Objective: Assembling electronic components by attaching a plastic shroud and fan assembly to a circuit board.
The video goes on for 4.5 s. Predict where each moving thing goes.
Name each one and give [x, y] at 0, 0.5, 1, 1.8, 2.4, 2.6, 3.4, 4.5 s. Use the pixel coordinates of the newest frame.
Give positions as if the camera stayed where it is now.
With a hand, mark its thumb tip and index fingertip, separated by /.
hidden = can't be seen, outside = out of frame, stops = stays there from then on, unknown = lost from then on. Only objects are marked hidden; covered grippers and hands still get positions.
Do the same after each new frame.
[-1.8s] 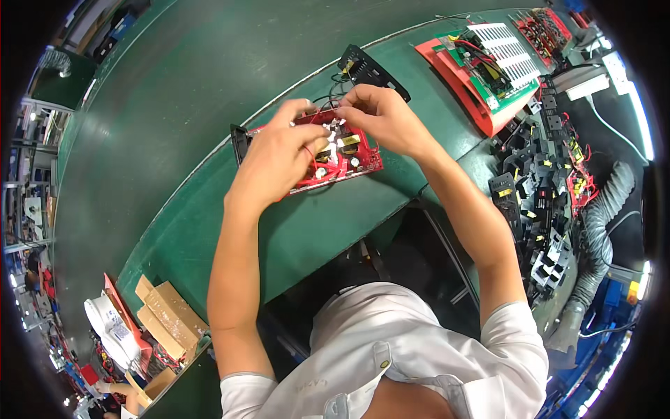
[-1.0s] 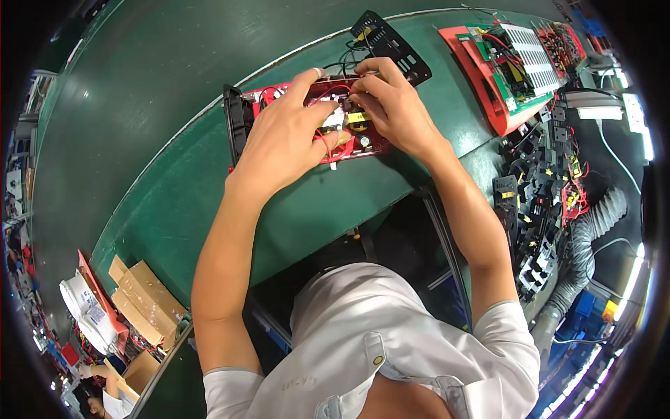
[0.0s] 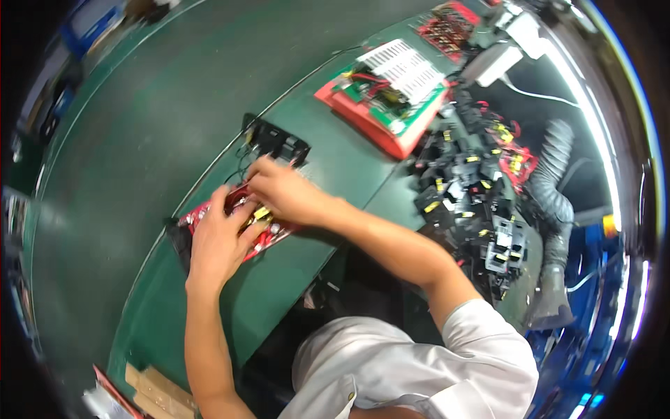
red circuit board assembly: [236, 225] [235, 231] [238, 229] [237, 238] [240, 238] [240, 233] [230, 241] [238, 227]
left hand: [259, 225]/[253, 202] [246, 221]/[239, 189] [231, 209]/[242, 168] [222, 213]/[222, 182] [259, 201]/[239, 176] [255, 190]/[244, 174] [248, 212]/[239, 176] [269, 244]/[247, 202]
right hand: [253, 199]/[254, 190] [250, 201]/[254, 190] [249, 222]/[252, 221] [235, 178]/[234, 177] [253, 176]/[248, 172] [269, 151]/[263, 151] [261, 193]/[261, 192] [270, 189]/[271, 181]

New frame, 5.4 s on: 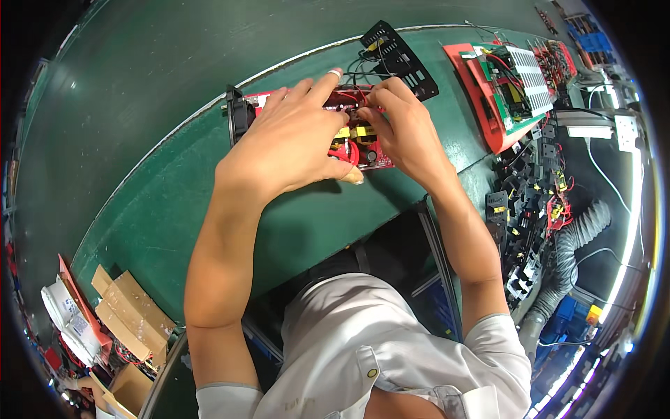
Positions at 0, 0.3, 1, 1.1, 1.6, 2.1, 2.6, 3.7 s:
red circuit board assembly: [314, 129] [318, 130] [319, 135] [333, 134] [353, 96] outside stops
black plastic vented panel: [400, 59] [400, 59] [400, 59] [400, 59] [410, 52] [266, 3] stops
left hand: [348, 174]/[339, 116] [358, 164]/[347, 120] [350, 147]/[345, 109] [324, 129]/[319, 76] [232, 80]/[236, 44] [83, 67]/[61, 59] [339, 16]/outside [347, 55]/[348, 42]
right hand: [365, 110]/[372, 102] [363, 108]/[370, 102] [378, 117]/[382, 98] [414, 141]/[422, 121] [433, 152]/[436, 140] [395, 133]/[402, 123] [406, 219]/[414, 207] [526, 275]/[531, 280]

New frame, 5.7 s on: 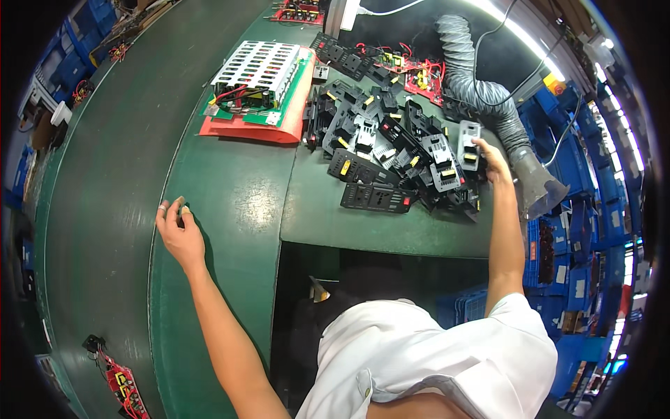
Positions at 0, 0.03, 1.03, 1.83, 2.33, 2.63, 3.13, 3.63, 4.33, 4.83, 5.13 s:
black plastic socket panel with yellow label: [469, 145] [474, 144] [344, 122] [344, 122] [344, 122] [344, 122] [344, 122] [344, 122] [344, 122] [344, 122] hidden
black plastic socket panel with red switch: [442, 162] [442, 162] hidden [443, 159] [440, 154] [442, 153] [465, 142] [431, 121] [400, 138] stops
black plastic vented panel: [459, 205] [459, 205] [459, 205] [459, 205] [459, 205] [459, 205] [459, 205] [459, 205] [459, 205] [465, 188] [473, 188]
left hand: [183, 208]/[179, 198] [183, 207]/[179, 198] [181, 211]/[179, 200] [181, 214]/[180, 198] [184, 210]/[182, 197] [183, 211]/[181, 197] [179, 214]/[178, 201] [184, 213]/[183, 200] [171, 208]/[169, 196] [166, 212]/[164, 201] [150, 207]/[151, 198]
right hand: [473, 139]/[468, 142] [481, 139]/[474, 143] [376, 123]/[401, 89] [437, 172]/[456, 144] [446, 162]/[451, 169] [446, 159]/[452, 164] [462, 154]/[469, 155] [432, 124]/[431, 126] [474, 192]/[483, 163] [458, 206]/[471, 175] [457, 199]/[483, 185]

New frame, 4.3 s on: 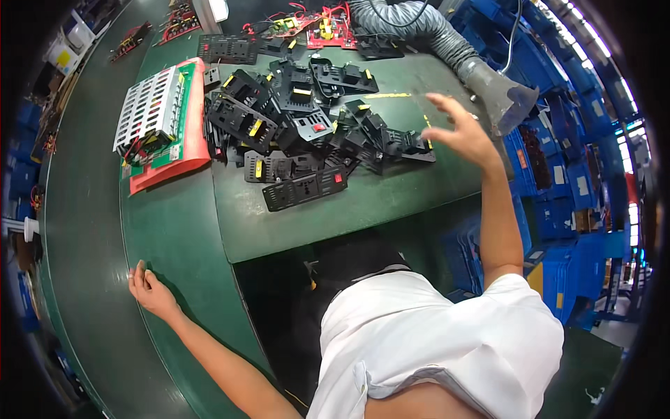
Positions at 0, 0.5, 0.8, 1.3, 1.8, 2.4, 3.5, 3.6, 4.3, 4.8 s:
black plastic vented panel: [406, 147] [423, 130] [443, 129] [428, 130] [391, 130] [433, 135] [166, 266] [167, 269] [184, 192] [164, 239]
left hand: [144, 271]/[139, 261] [142, 276]/[137, 267] [129, 280]/[126, 270] [123, 281]/[123, 275] [124, 269]/[119, 265] [138, 286]/[129, 283] [167, 264]/[158, 252] [168, 262]/[159, 251] [172, 255]/[164, 251] [178, 284]/[176, 275]
right hand: [425, 133]/[427, 96] [415, 153]/[418, 114] [409, 147]/[435, 120] [403, 148]/[429, 123] [385, 156]/[414, 123] [414, 160]/[440, 124] [179, 246]/[155, 218] [181, 249]/[155, 219] [187, 156]/[181, 169] [179, 245]/[162, 218]

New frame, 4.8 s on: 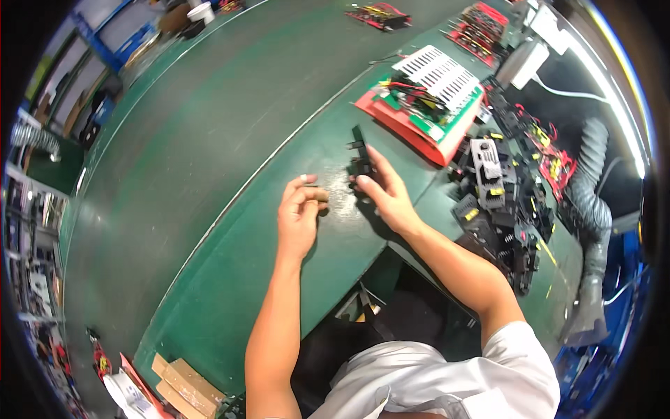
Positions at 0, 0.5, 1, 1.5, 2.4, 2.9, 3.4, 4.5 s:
black plastic vented panel: [362, 163] [385, 223] [392, 255] [406, 252] [441, 171] [352, 132] [332, 149] [303, 177]
red circuit board assembly: [379, 16] [379, 16] [384, 23] [354, 28] [283, 228] [274, 230] [261, 262] [261, 262]
left hand: [315, 198]/[324, 192] [303, 160]/[303, 147] [360, 34]/[358, 19] [332, 46]/[331, 32] [261, 210]/[262, 188] [231, 237]/[218, 199] [253, 217]/[251, 182] [258, 191]/[256, 183]
right hand: [359, 179]/[363, 146] [386, 244]/[387, 204] [399, 282]/[397, 237] [409, 281]/[407, 233] [437, 186]/[438, 163] [351, 138]/[345, 132] [335, 142]/[322, 141] [301, 181]/[293, 162]

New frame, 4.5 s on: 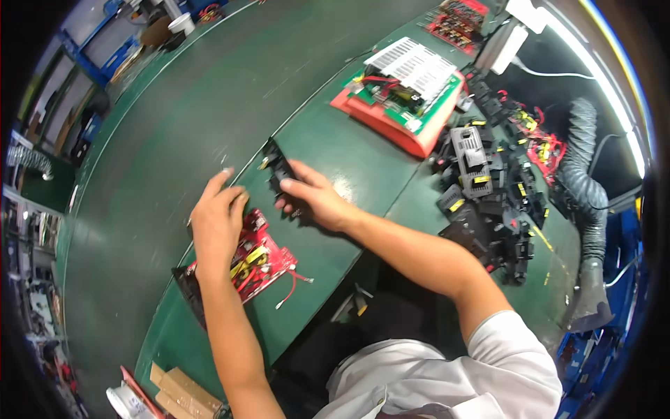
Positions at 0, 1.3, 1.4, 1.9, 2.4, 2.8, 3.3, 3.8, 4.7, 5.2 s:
black plastic vented panel: [285, 178] [277, 177] [276, 177] [275, 183] [276, 191] [271, 195] [272, 193] [273, 193] [277, 190] [275, 187]
left hand: [240, 195]/[238, 187] [252, 195]/[254, 185] [252, 195]/[254, 185] [256, 193]/[257, 188] [218, 174]/[212, 162] [224, 181]/[232, 178] [242, 198]/[243, 191] [244, 196]/[243, 190] [191, 219]/[186, 203] [246, 223]/[246, 212]
right hand: [282, 182]/[275, 164] [277, 190]/[266, 169] [275, 192]/[268, 166] [273, 200]/[271, 167] [275, 208]/[269, 168] [273, 210]/[263, 173] [272, 201]/[259, 178] [270, 201]/[260, 179] [273, 190]/[262, 183] [272, 191]/[260, 177]

